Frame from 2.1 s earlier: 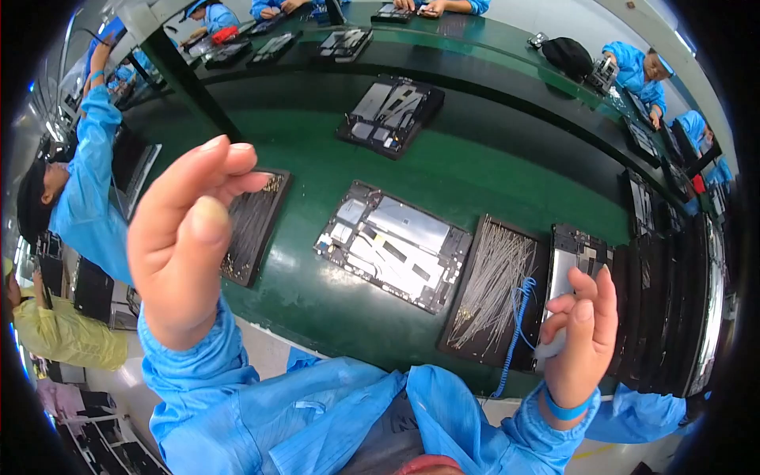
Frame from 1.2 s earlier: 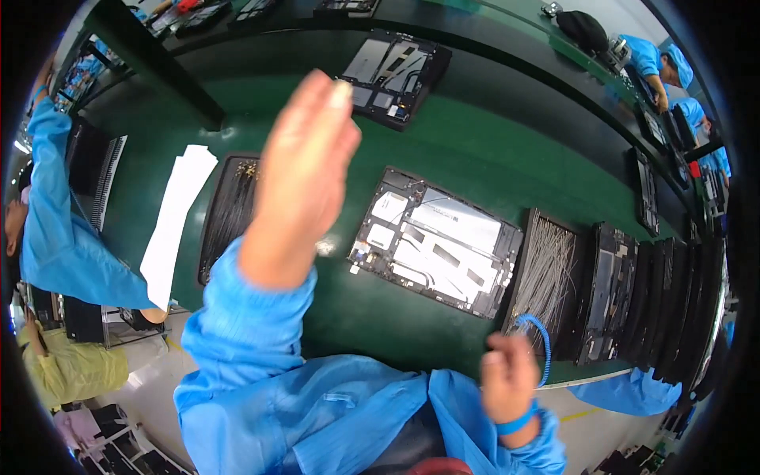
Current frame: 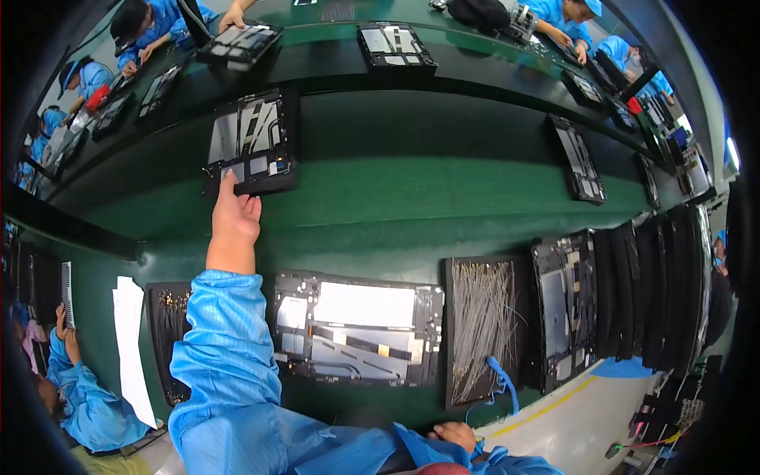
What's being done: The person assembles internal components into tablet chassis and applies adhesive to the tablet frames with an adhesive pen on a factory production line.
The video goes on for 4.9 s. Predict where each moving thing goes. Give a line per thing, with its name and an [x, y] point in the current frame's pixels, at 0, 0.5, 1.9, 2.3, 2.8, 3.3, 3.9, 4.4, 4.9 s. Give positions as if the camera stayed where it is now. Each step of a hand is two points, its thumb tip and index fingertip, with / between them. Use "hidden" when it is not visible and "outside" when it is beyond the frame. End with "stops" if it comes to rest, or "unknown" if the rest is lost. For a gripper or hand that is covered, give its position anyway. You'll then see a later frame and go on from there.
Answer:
tablet chassis on black foam pad: [252, 141] [361, 204] [556, 312] [564, 299] [572, 297] stops
open tablet chassis: [359, 329] [359, 329] [359, 329] [359, 329] [352, 315] [351, 311] [344, 316] stops
white adhesive pen: hidden hidden [545, 406] [550, 392] hidden hidden hidden hidden [508, 409]
thin grey antenna cable: hidden hidden hidden hidden hidden hidden hidden [503, 335] [518, 349]
left hand: [231, 175]/[237, 185] [279, 267]/[295, 258] [556, 301]/[520, 271] [551, 290]/[518, 262] [289, 355]/[267, 332] [281, 350]/[270, 340] [329, 383]/[314, 365] [332, 374]/[327, 358] [346, 397]/[344, 381]
right hand: [428, 437]/[436, 432] [454, 433]/[458, 422] [584, 373]/[577, 360] [591, 363]/[583, 354] [427, 429]/[430, 398] [424, 363]/[431, 343] [470, 373]/[484, 357] [499, 364]/[504, 349] [528, 389]/[536, 377]

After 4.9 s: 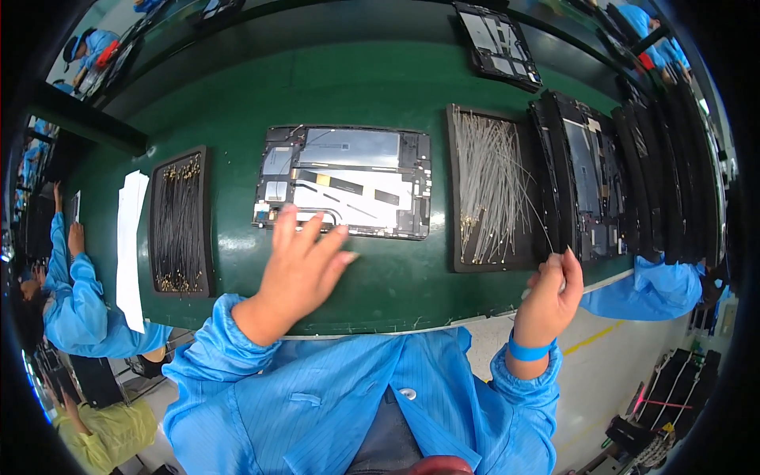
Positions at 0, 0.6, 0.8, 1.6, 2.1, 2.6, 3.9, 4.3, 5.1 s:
white adhesive pen: [528, 291] [413, 289] [417, 240] [400, 227] [400, 226] [403, 215] [397, 220] [399, 224] [403, 218]
thin grey antenna cable: [534, 211] [389, 252] [376, 229] stops
left hand: [341, 259]/[338, 229] [369, 263]/[375, 250] [360, 240]/[363, 230] stops
right hand: [550, 264]/[558, 250] [405, 245]/[408, 223] [425, 202]/[425, 191] [420, 210]/[421, 198] [420, 207]/[417, 199] [386, 198]/[386, 201] [405, 193]/[401, 195] [418, 203]/[417, 195] [378, 204]/[380, 209]

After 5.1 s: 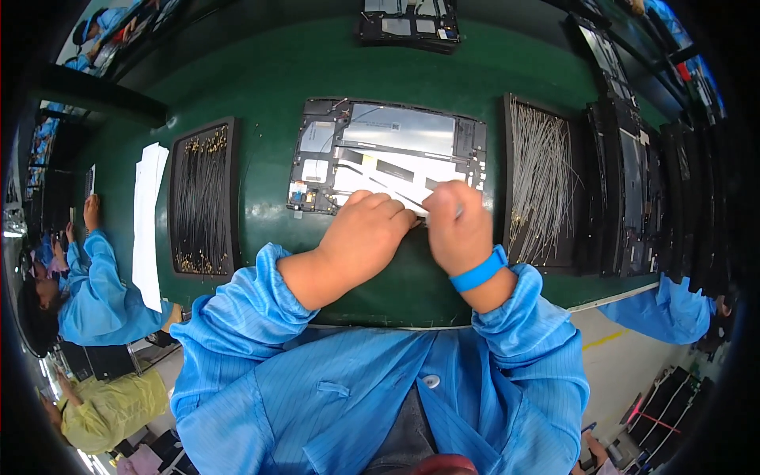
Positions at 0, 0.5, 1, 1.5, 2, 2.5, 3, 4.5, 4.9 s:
tablet chassis on black foam pad: [408, 20] [408, 20] [408, 20] [408, 20] [408, 20] [408, 20] [408, 20] [274, 23] [277, 17]
tablet chassis on black foam pad: [604, 59] [604, 59] [604, 59] [604, 59] [604, 59] [604, 59] [604, 59] [516, 15] [518, 20]
white adhesive pen: [456, 211] [451, 218] [455, 217] [452, 217] [442, 222] [448, 220] [435, 223] [518, 95] [546, 90]
right hand: [431, 195]/[431, 199] [476, 197]/[472, 187] [484, 197]/[479, 185] [478, 198]/[474, 187] [459, 207]/[462, 193] [476, 206]/[471, 191] [440, 214]/[442, 208] [525, 36]/[523, 56] [555, 53]/[539, 65]

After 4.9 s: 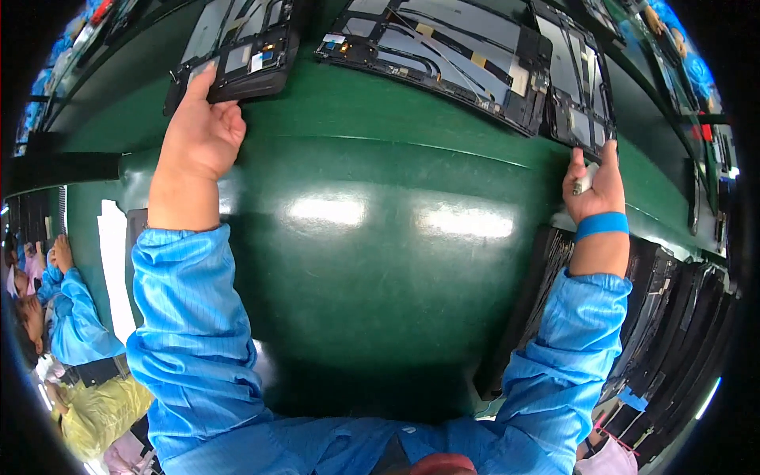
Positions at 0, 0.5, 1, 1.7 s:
tablet chassis on black foam pad: [237, 45] [204, 52] [217, 146] [385, 459]
tablet chassis on black foam pad: [577, 81] [615, 94] [656, 324] [642, 344]
white adhesive pen: [583, 180] [609, 182] [595, 425] [574, 433]
left hand: [209, 67]/[221, 79] [158, 102]/[181, 96] [116, 215]/[135, 180] [258, 362]/[282, 335]
right hand: [608, 140]/[584, 146] [644, 133]/[627, 142] [646, 394]/[648, 372] [610, 430]/[620, 407]

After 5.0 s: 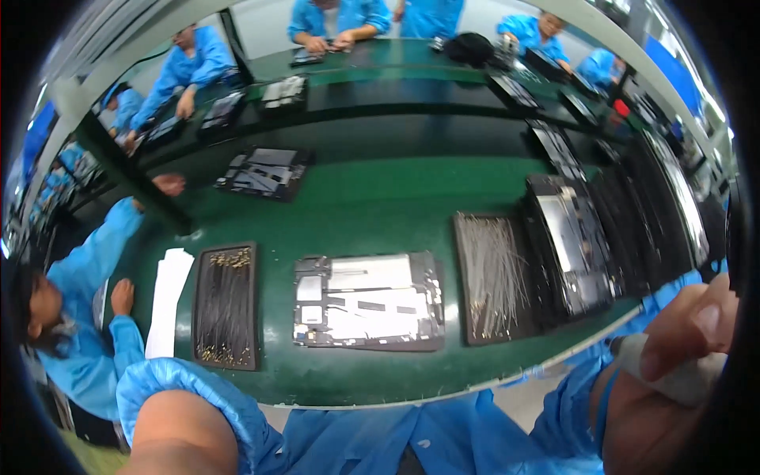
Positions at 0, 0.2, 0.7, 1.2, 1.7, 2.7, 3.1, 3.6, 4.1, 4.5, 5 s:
white adhesive pen: [665, 366] [645, 314] [429, 359] hidden hidden [428, 357] [410, 378] [395, 329] hidden hidden hidden
thin black antenna cable: hidden hidden hidden [225, 275] [236, 282] [363, 327] [370, 353] [354, 339] [352, 340] [352, 341] [345, 335]

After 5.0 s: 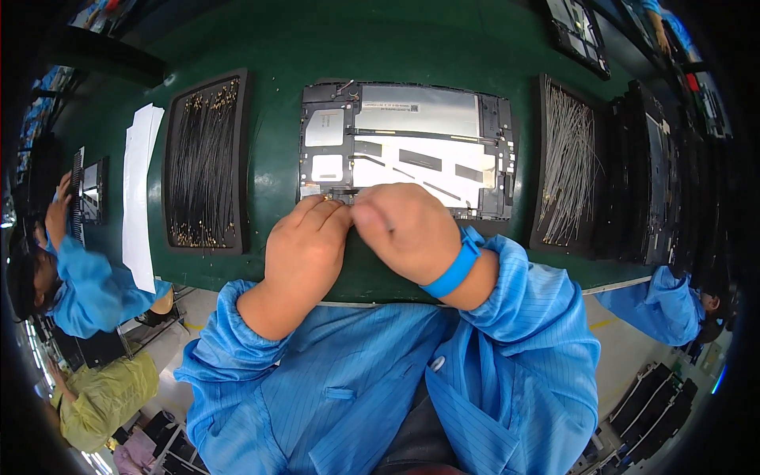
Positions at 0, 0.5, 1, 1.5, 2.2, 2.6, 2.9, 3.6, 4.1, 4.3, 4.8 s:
tablet chassis on black foam pad: [407, 152] [407, 152] [407, 152] [407, 152] [404, 156] [408, 158] [411, 156] [415, 154] [414, 143] [425, 138] [425, 138]
tablet chassis on black foam pad: [577, 33] [577, 33] [577, 33] [577, 33] outside outside [640, 70] [653, 186] [662, 190] stops
white adhesive pen: hidden [393, 199] [401, 190] [471, 105] [518, 50] [516, 44] [646, 189] [640, 301] hidden hidden hidden
thin black antenna cable: [351, 202] [345, 219] [345, 223] [339, 197] [408, 110] stops
thin grey antenna cable: hidden hidden hidden hidden hidden hidden hidden hidden hidden [562, 194] [595, 207]
left hand: [343, 224]/[348, 210] [291, 206]/[300, 207] [358, 254]/[361, 246] [336, 226]/[346, 230] [304, 217]/[331, 242] [304, 218]/[332, 246] [296, 205]/[324, 229] [321, 205]/[333, 226] [335, 199]/[341, 213] [390, 230]/[395, 205] [412, 213]/[417, 190]
right hand: [366, 200]/[377, 198] [402, 160]/[394, 155] [378, 153]/[371, 143] [347, 155]/[351, 151] [545, 29]/[525, 34] [534, 7]/[521, 20] [683, 139]/[664, 115] [684, 278]/[672, 277] [551, 220]/[561, 213] [558, 219]/[562, 209] [593, 238]/[603, 232]

